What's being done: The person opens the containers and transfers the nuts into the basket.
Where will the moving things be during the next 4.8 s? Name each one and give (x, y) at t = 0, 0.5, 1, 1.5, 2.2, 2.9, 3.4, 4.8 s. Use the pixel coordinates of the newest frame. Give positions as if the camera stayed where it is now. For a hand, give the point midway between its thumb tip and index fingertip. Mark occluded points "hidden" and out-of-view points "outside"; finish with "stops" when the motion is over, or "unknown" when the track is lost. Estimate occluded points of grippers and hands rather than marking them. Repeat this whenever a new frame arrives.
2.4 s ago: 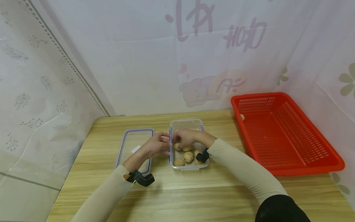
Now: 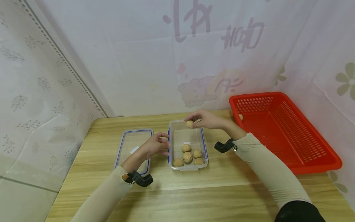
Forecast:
light brown walnut: (190, 124) (204, 116) (219, 108) (233, 103) (246, 105) (249, 111) (250, 116) (251, 116)
right hand: (184, 125) (198, 116) (213, 108) (228, 102) (242, 104) (244, 110) (245, 115) (247, 104)

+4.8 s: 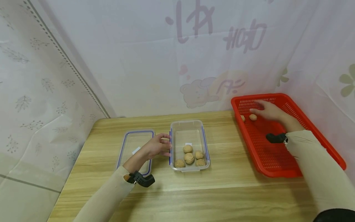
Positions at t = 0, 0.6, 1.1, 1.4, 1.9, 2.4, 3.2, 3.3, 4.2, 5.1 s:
right hand: (249, 105) (241, 108) (232, 115) (224, 120) (206, 126) (189, 135) (175, 142) (175, 142) (180, 150) (179, 151)

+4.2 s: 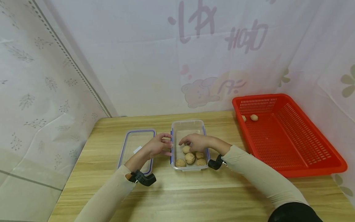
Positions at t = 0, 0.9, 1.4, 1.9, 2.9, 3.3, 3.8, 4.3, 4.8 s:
light brown walnut: (186, 149) (186, 150) (185, 146) (188, 141) (209, 123) (222, 117) (239, 111) (254, 108) (263, 107)
right hand: (181, 149) (180, 150) (179, 147) (181, 142) (203, 124) (216, 117) (232, 112) (248, 108) (256, 107)

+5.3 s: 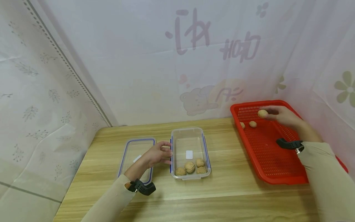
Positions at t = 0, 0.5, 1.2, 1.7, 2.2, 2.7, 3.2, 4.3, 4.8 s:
light brown walnut: (263, 113) (264, 114) (264, 120) (264, 123) stops
right hand: (257, 113) (260, 113) (262, 119) stops

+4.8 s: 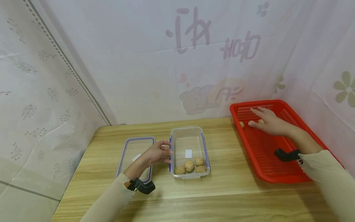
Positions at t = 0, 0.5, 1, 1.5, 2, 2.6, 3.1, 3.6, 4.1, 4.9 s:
right hand: (246, 117) (236, 121) (222, 126) (204, 132) (190, 139) (180, 147) (176, 158) (175, 165) (175, 171) (175, 172)

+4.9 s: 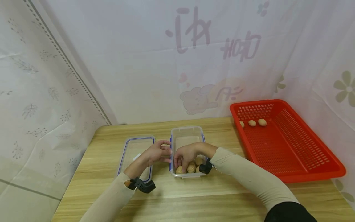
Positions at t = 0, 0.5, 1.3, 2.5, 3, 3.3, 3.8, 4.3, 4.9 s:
light brown walnut: (180, 170) (181, 168) (183, 158) (195, 135) (213, 124) (222, 120) (236, 118) (245, 119) (247, 125)
right hand: (175, 172) (175, 170) (177, 158) (190, 135) (208, 124) (217, 119) (231, 117) (241, 118) (243, 125)

